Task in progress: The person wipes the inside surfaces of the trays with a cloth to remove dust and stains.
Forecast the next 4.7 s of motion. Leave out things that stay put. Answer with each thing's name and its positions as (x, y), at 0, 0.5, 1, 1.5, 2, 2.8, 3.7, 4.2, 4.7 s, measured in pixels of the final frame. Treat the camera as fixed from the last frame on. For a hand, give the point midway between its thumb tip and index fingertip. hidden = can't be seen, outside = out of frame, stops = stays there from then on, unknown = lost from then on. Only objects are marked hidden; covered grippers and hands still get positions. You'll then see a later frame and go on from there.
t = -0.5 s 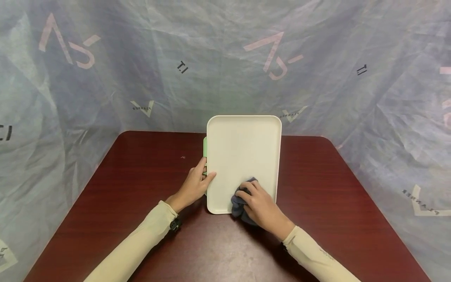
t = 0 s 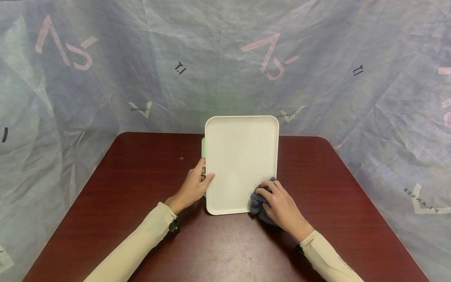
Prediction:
dark blue-gray cloth: (263, 202) (264, 203) (261, 204) (238, 205) (218, 206) (216, 210) (249, 214) (265, 214) hidden
right hand: (260, 197) (262, 199) (259, 199) (235, 202) (216, 201) (214, 208) (248, 211) (263, 210) unknown

